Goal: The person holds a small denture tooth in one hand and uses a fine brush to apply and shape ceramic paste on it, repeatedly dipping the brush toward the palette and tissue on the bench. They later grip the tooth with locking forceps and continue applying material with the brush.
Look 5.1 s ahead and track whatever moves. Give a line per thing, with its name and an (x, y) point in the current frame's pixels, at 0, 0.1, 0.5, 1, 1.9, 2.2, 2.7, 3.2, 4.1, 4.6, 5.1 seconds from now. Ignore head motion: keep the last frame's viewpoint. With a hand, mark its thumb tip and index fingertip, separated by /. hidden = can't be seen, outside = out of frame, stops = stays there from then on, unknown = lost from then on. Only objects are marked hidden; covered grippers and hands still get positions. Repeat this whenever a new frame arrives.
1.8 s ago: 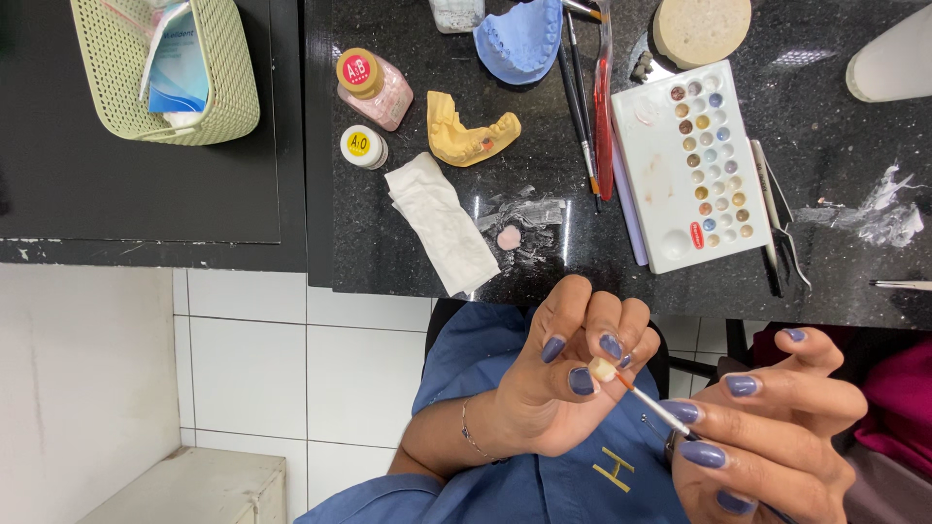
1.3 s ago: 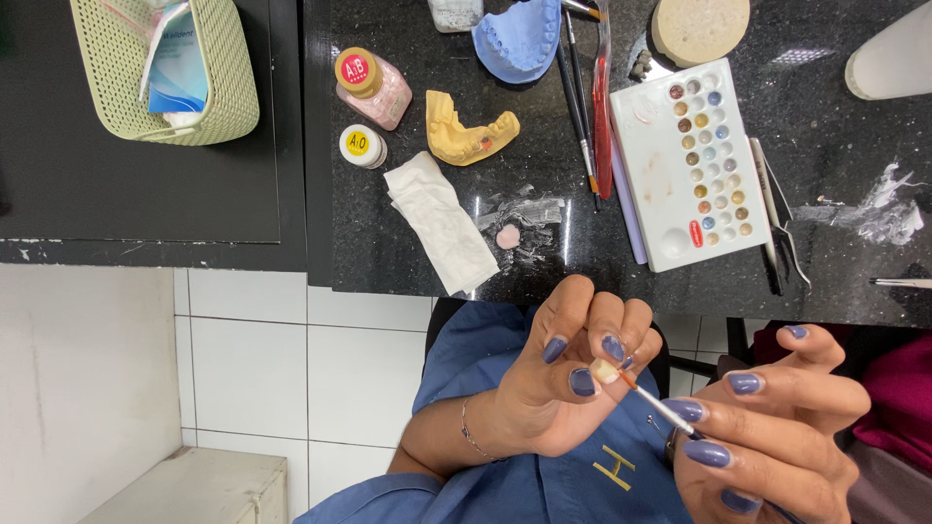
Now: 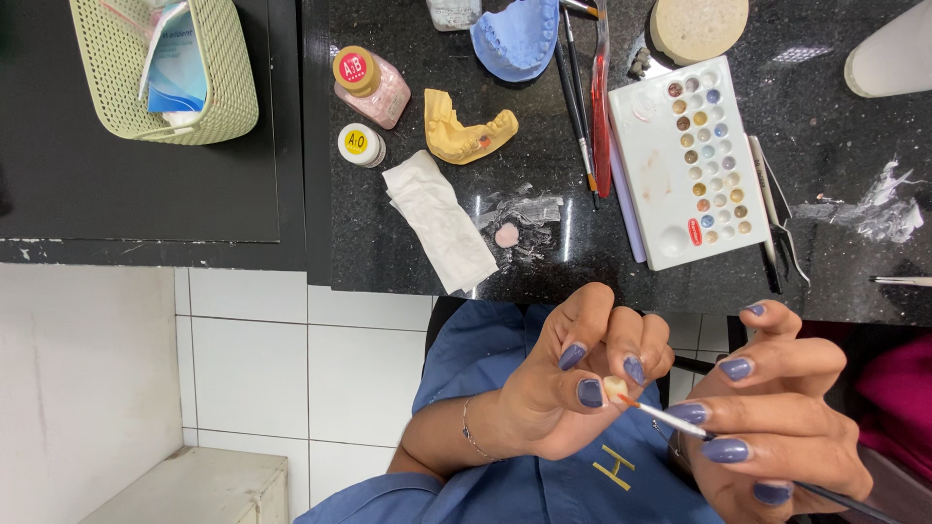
small ivory denture tooth: (615, 387) (615, 387) (628, 392) (636, 393) (643, 393) (645, 392) (623, 388) stops
fine brush with dark handle and white end: (772, 469) (772, 469) (794, 452) (806, 455) (804, 451) (798, 446) (730, 466) (723, 469) (716, 478) (729, 490) (730, 469)
left hand: (608, 396)/(563, 362) (610, 396)/(565, 362) (616, 397)/(575, 363) (626, 401)/(579, 363) (632, 408)/(583, 362) (630, 405)/(583, 362) (617, 405)/(565, 358) stops
right hand: (789, 478)/(742, 445) (791, 475)/(744, 442) (826, 464)/(765, 439) (837, 460)/(770, 437) (835, 453)/(767, 435) (822, 445)/(762, 425) (760, 498)/(726, 457) (741, 501)/(713, 464) (720, 483)/(695, 460) (727, 488)/(718, 472) (750, 501)/(719, 463)

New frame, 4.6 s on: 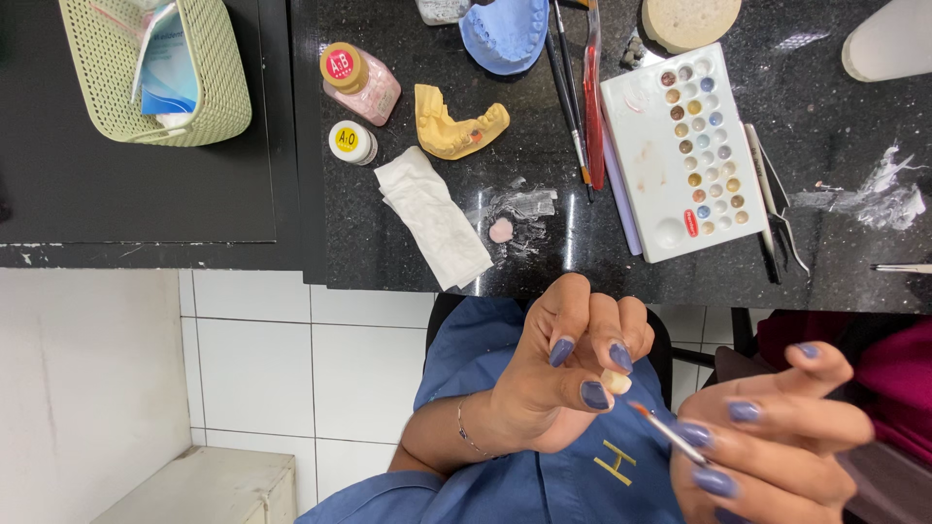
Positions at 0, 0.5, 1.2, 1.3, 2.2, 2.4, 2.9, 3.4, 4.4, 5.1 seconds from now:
small ivory denture tooth: (616, 383) (618, 384) (576, 300) (557, 301) (537, 291) (554, 313) (496, 206) (458, 134) (395, 178) (447, 211)
fine brush with dark handle and white end: (725, 483) (726, 461) (818, 419) (828, 412) (809, 403) (800, 433) (820, 347) (714, 340) (581, 330) (689, 211)
left hand: (608, 399)/(555, 354) (608, 400)/(560, 352) (575, 314)/(518, 286) (554, 311)/(498, 284) (537, 321)/(476, 271) (543, 337)/(492, 285) (468, 222)/(466, 206) (442, 145)/(456, 132) (381, 195)/(375, 197) (432, 223)/(423, 220)
right hand: (723, 481)/(715, 465) (746, 493)/(716, 455) (813, 429)/(794, 388) (812, 401)/(798, 363) (774, 415)/(756, 355) (773, 430)/(776, 389) (843, 283)/(860, 267) unknown

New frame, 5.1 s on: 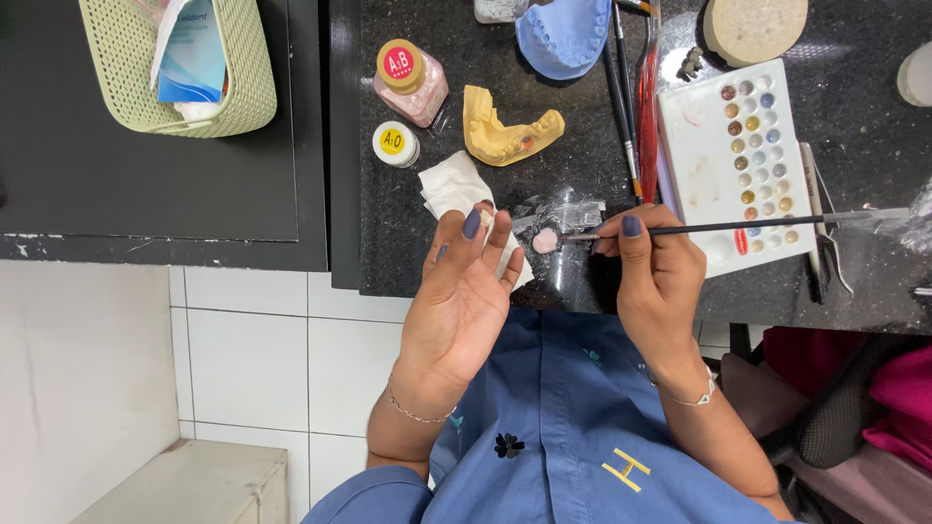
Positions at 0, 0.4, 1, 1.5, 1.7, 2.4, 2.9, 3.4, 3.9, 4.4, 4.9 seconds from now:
small ivory denture tooth: (485, 217) (487, 216) (487, 218) (549, 270) (600, 330) (629, 361) (637, 366) stops
fine brush with dark handle and white end: (732, 226) (733, 232) (728, 233) (726, 297) (782, 384) (764, 368) (765, 363) (788, 387) (766, 456) (752, 462) (745, 465)
left hand: (470, 230)/(458, 226) (472, 229)/(457, 226) (473, 232)/(458, 228) (528, 283)/(518, 288) (577, 332)/(556, 330) (617, 363)/(583, 347) (622, 365)/(582, 356) stops
right hand: (628, 218)/(607, 232) (624, 221)/(608, 233) (616, 222)/(603, 234) (708, 303)/(701, 305) (719, 386)/(738, 365) (706, 371)/(720, 370) (712, 379)/(728, 377) (734, 401)/(744, 383) (716, 447)/(745, 423) (684, 414)/(728, 416) (734, 474)/(718, 436)

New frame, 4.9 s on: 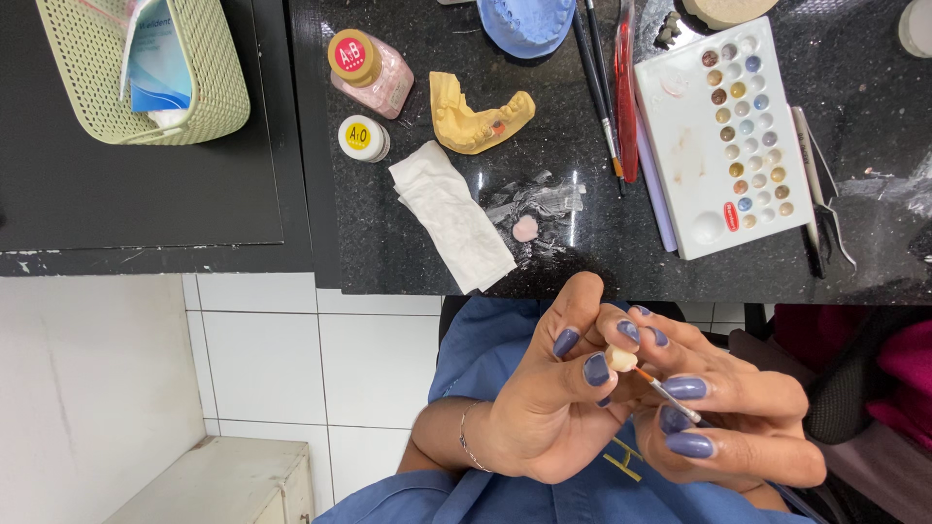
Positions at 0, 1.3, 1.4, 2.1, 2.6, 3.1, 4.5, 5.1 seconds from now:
small ivory denture tooth: (622, 360) (624, 358) (611, 351) (440, 248) (444, 252) (461, 258) (609, 348) (612, 348)
fine brush with dark handle and white end: (735, 454) (741, 448) (801, 437) (695, 246) (726, 209) (709, 173) (746, 414) (742, 419)
left hand: (604, 362)/(570, 347) (605, 361)/(570, 346) (592, 362)/(561, 336) (422, 260)/(433, 245) (429, 264)/(439, 251) (445, 270)/(459, 255) (588, 353)/(561, 346) (592, 350)/(561, 350)
right hand: (724, 463)/(707, 424) (692, 414)/(734, 413) (742, 376)/(770, 381) (596, 219)/(579, 214) (604, 207)/(589, 217) (627, 206)/(605, 218) (674, 385)/(716, 372) (674, 389)/(714, 378)

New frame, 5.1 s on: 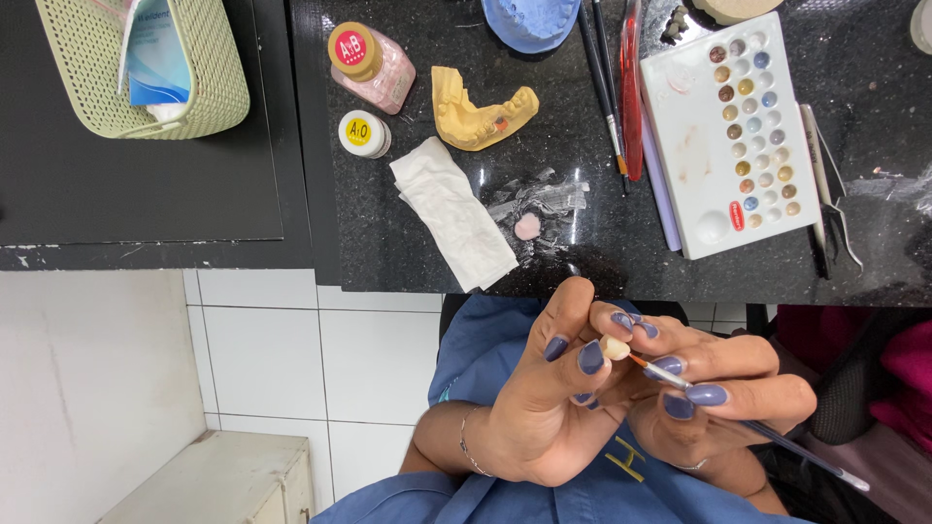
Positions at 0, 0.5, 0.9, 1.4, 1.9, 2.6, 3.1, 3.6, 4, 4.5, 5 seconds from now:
small ivory denture tooth: (615, 348) (613, 349) (611, 351) (615, 352) (614, 351) (611, 356) (616, 353) (620, 356) (611, 349) (416, 266) (456, 269)
fine brush with dark handle and white end: (746, 421) (747, 419) (744, 426) (739, 429) (745, 431) (737, 437) (743, 435) (743, 439) (769, 417) (728, 207) (715, 212)
left hand: (594, 350)/(563, 350) (594, 351)/(557, 351) (591, 354)/(560, 346) (595, 353)/(563, 345) (597, 351)/(562, 345) (594, 356)/(559, 350) (598, 357)/(564, 351) (602, 360)/(566, 354) (585, 358)/(557, 346) (405, 280)/(410, 259) (438, 278)/(450, 268)
right hand: (678, 390)/(718, 379) (680, 392)/(719, 380) (677, 395)/(716, 383) (672, 397)/(715, 385) (678, 395)/(719, 384) (671, 403)/(710, 390) (678, 401)/(719, 391) (673, 401)/(720, 392) (710, 370)/(746, 356) (590, 210)/(584, 209) (580, 209)/(583, 207)

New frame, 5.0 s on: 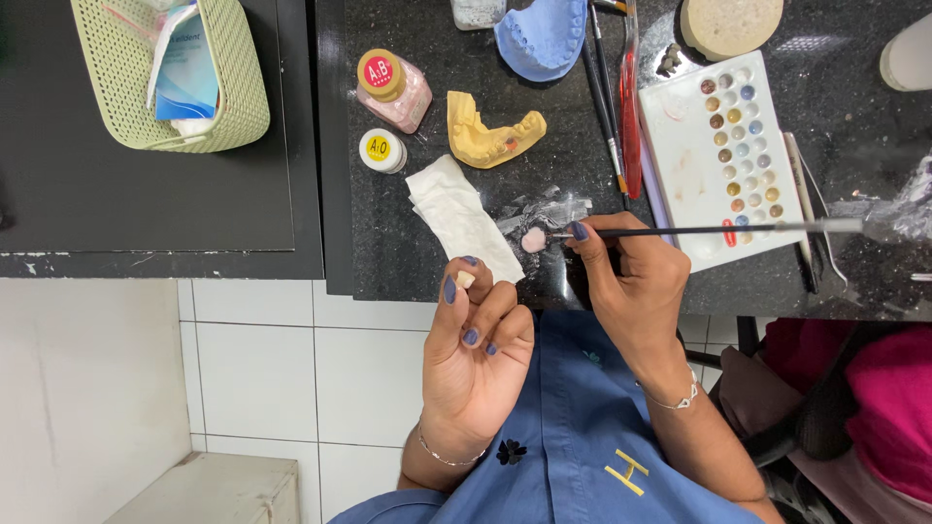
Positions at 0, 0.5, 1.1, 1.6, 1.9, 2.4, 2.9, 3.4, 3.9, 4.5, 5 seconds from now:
small ivory denture tooth: (465, 279) (489, 293) (486, 288) (559, 295) (613, 311) (629, 343) (639, 357) (636, 357) (639, 364) stops
fine brush with dark handle and white end: (708, 230) (719, 218) (697, 203) (764, 318) (764, 379) (768, 415) (767, 427) (765, 432) (766, 460) (755, 462) (753, 463)
left hand: (447, 288)/(458, 279) (468, 299)/(485, 290) (465, 291)/(481, 281) (541, 306)/(536, 299) (590, 314)/(571, 322) (607, 350)/(579, 350) (616, 359)/(590, 361) (613, 359)/(591, 360) (617, 367)/(586, 368) (623, 373)/(586, 380) (621, 368)/(590, 367)
right hand: (581, 226)/(583, 224) (616, 222)/(604, 222) (582, 217)/(582, 219) (680, 309)/(673, 296) (696, 352)/(698, 335) (690, 374)/(719, 372) (711, 396)/(731, 381) (703, 385)/(724, 381) (703, 407)/(731, 402) (695, 408)/(732, 407) (692, 405)/(725, 403)

